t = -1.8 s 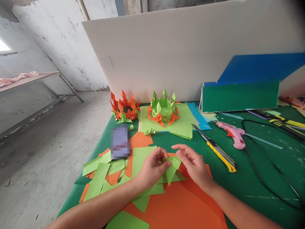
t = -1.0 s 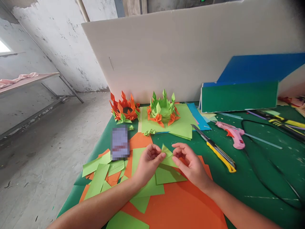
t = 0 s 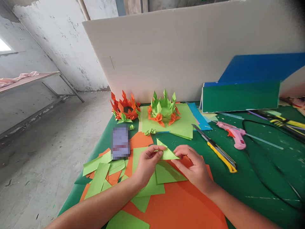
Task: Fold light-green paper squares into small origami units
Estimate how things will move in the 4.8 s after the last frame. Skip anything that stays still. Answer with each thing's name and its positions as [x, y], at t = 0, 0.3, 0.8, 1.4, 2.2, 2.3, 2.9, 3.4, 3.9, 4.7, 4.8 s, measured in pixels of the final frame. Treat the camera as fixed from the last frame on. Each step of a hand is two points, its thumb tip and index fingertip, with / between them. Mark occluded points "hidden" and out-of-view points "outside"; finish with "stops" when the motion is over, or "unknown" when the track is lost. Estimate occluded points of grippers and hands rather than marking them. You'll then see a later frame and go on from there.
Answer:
left hand: [165, 151]/[165, 150] [166, 152]/[166, 151] [169, 156]/[169, 152] [171, 159]/[170, 154] [169, 157]/[171, 156] [170, 157]/[171, 156] [171, 157]/[170, 157] [171, 158]/[172, 160] [171, 158]/[169, 157] stops
right hand: [174, 159]/[176, 159] [175, 159]/[175, 161] [172, 160]/[172, 162] [171, 160]/[173, 162] [172, 160]/[172, 165] [172, 160]/[172, 165] [172, 157]/[175, 162] [173, 158]/[177, 164] [172, 158]/[175, 160] [173, 157]/[182, 169] [174, 156]/[182, 168]

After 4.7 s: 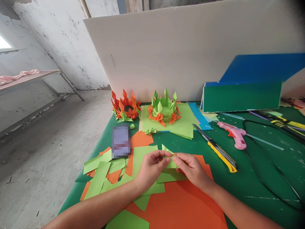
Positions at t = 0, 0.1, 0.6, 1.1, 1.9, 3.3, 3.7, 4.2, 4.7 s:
left hand: [173, 158]/[172, 157] [173, 157]/[172, 156] [171, 157]/[171, 155] [169, 158]/[172, 157] [173, 159]/[171, 159] [171, 155]/[164, 145] [167, 150]/[167, 147] [170, 153]/[169, 150] [173, 159]/[169, 149]
right hand: [174, 157]/[183, 168] [175, 155]/[183, 167] [175, 155]/[175, 159] [175, 155]/[176, 161] [175, 155]/[176, 161] [174, 157]/[173, 160] [181, 158]/[171, 155] [179, 154]/[174, 148] [181, 158]/[176, 157]

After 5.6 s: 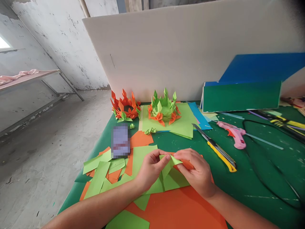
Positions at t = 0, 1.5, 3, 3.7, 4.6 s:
light-green origami paper piece: [171, 162] [169, 162] [164, 162] [167, 160] [168, 159]
left hand: [172, 155]/[171, 158] [175, 161]/[172, 154] [171, 157]/[167, 148] [174, 158]/[167, 152] [174, 156]/[170, 154]
right hand: [179, 160]/[175, 160] [177, 159]/[173, 159] [180, 161]/[167, 157] [174, 156]/[177, 160] [175, 155]/[176, 160]

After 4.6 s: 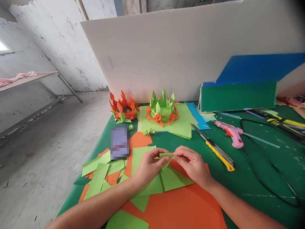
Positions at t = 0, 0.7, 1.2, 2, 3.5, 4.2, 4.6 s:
light-green origami paper piece: [166, 160] [166, 156] [164, 152] [164, 153] [163, 155] stops
left hand: [171, 157]/[168, 155] [168, 155]/[159, 154] [163, 151]/[161, 153] [162, 151]/[166, 147] [168, 159]/[168, 152] [169, 161]/[171, 155] [168, 160]/[172, 156]

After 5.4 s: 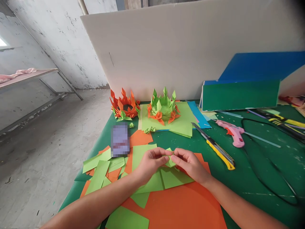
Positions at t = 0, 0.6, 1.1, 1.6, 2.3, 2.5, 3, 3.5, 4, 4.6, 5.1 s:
light-green origami paper piece: [169, 158] [169, 155] [168, 154] [166, 156] [166, 156] [167, 157] [167, 159] [167, 159] [166, 160] [167, 150] [168, 152]
left hand: [172, 156]/[172, 155] [172, 157]/[172, 154] [171, 157]/[170, 151] [169, 158]/[169, 149] [168, 156]/[171, 147] [170, 158]/[173, 149] [170, 160]/[175, 152] [172, 158]/[173, 153] [171, 157]/[167, 151] [167, 150]/[162, 145] [171, 153]/[170, 150]
right hand: [171, 155]/[179, 163] [169, 158]/[179, 165] [169, 160]/[177, 166] [172, 157]/[171, 155] [173, 154]/[171, 155] [173, 154]/[173, 156] [173, 154]/[174, 158] [172, 155]/[175, 158] [173, 153]/[175, 156] [174, 154]/[169, 153] [175, 155]/[167, 156]

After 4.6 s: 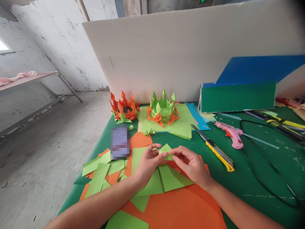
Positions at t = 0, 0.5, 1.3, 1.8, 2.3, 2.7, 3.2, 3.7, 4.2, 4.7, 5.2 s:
light-green origami paper piece: [166, 153] [168, 154] [168, 155] [169, 158] [171, 160] [174, 163] [170, 155] [168, 155] stops
left hand: [167, 153]/[162, 148] [170, 155]/[169, 152] [168, 158]/[173, 152] [173, 165]/[179, 158] [173, 162]/[179, 161] [175, 161]/[172, 158] [171, 156]/[171, 155] [168, 152]/[164, 155] [171, 156]/[165, 157] [175, 161]/[165, 156] [174, 160]/[168, 156]
right hand: [173, 156]/[169, 155] [174, 157]/[167, 158] [171, 162]/[167, 162] [171, 158]/[173, 163] [171, 158]/[174, 160] [171, 156]/[169, 155] [175, 155]/[173, 154] [174, 156]/[170, 154] [174, 155]/[175, 159] [172, 156]/[174, 160] [172, 156]/[171, 158]

